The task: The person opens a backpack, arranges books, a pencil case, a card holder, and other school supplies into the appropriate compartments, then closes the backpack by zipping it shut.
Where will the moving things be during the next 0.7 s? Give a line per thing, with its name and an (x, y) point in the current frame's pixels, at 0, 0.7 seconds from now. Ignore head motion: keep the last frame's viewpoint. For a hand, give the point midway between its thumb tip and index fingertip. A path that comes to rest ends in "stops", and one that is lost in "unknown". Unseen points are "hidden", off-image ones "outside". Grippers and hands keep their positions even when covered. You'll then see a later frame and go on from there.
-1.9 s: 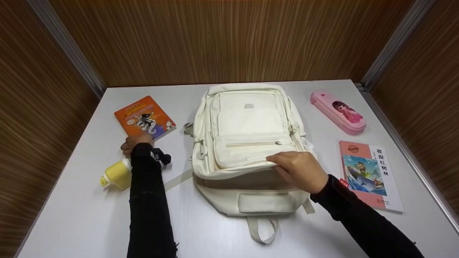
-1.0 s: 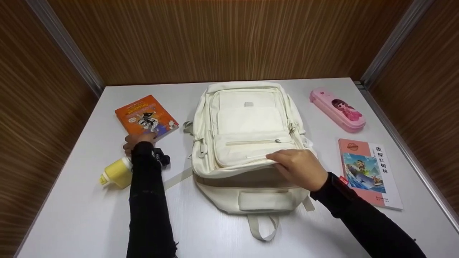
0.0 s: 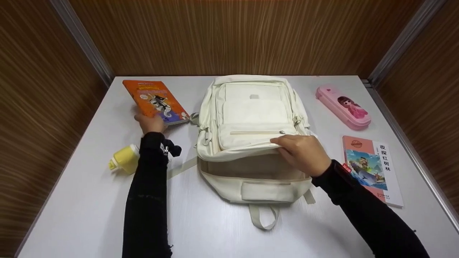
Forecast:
orange seahorse book: (156, 102) (163, 87)
right hand: (279, 142) (279, 130)

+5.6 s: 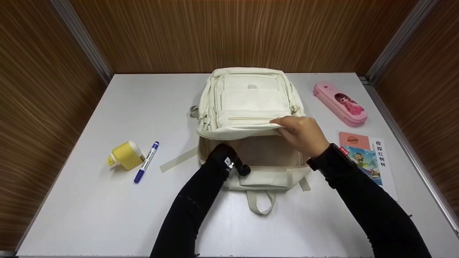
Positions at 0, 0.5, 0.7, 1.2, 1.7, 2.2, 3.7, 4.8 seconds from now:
right hand: (277, 125) (277, 124) (278, 125) (277, 125) (277, 126) (276, 129) (367, 140) (377, 171)

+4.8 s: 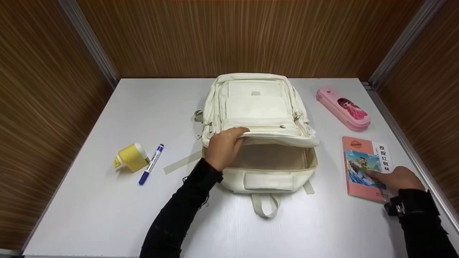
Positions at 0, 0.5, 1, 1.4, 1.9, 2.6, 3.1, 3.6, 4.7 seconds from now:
cream white backpack: (259, 128) (259, 128) (259, 128) (259, 125) (260, 120) stops
pink and white book: (370, 168) (371, 169) (369, 169) (365, 165) (365, 162) (341, 176) (316, 178) (291, 163) (270, 140)
left hand: (252, 133) (252, 133) (252, 131) (251, 124) (252, 115) (250, 109) stops
right hand: (381, 176) (382, 174) (384, 170) (388, 162) (387, 160) (359, 170) (330, 170) (306, 156) (280, 125)

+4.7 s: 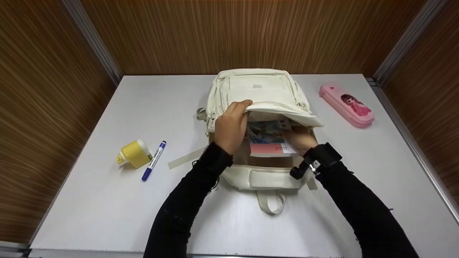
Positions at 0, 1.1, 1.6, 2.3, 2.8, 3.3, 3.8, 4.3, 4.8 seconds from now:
cream white backpack: (262, 113) (260, 112) (260, 113) (261, 113) (261, 113) (262, 122) (263, 127) stops
pink and white book: (271, 136) (261, 129) (262, 130) (263, 131) (265, 133) (265, 133) hidden hidden hidden
left hand: (254, 105) (254, 108) (254, 108) (255, 109) (256, 110) (254, 122) (252, 153) (271, 168) (283, 171)
right hand: (282, 121) (273, 105) unknown

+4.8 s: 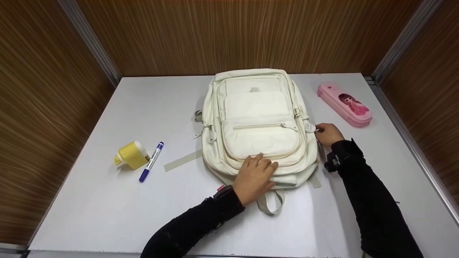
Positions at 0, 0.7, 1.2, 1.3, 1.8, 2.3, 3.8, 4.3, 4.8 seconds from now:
left hand: (279, 172) (267, 169) (255, 168) (254, 169) (285, 173) (281, 170) (281, 171) (254, 174) (256, 172)
right hand: (317, 129) (317, 139) (315, 146) (315, 146) (312, 148) (315, 149) (309, 170) (315, 166) (314, 168)

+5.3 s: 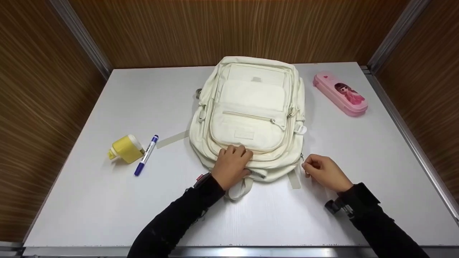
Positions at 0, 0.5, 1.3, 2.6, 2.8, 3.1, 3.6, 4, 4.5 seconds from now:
left hand: (254, 163) (262, 162) (234, 163) (255, 167) (257, 168) (258, 168) (231, 164) (235, 169) (247, 174)
right hand: (307, 166) (305, 169) (317, 164) (307, 168) (307, 166) (305, 164) (311, 163) (314, 160) (314, 157)

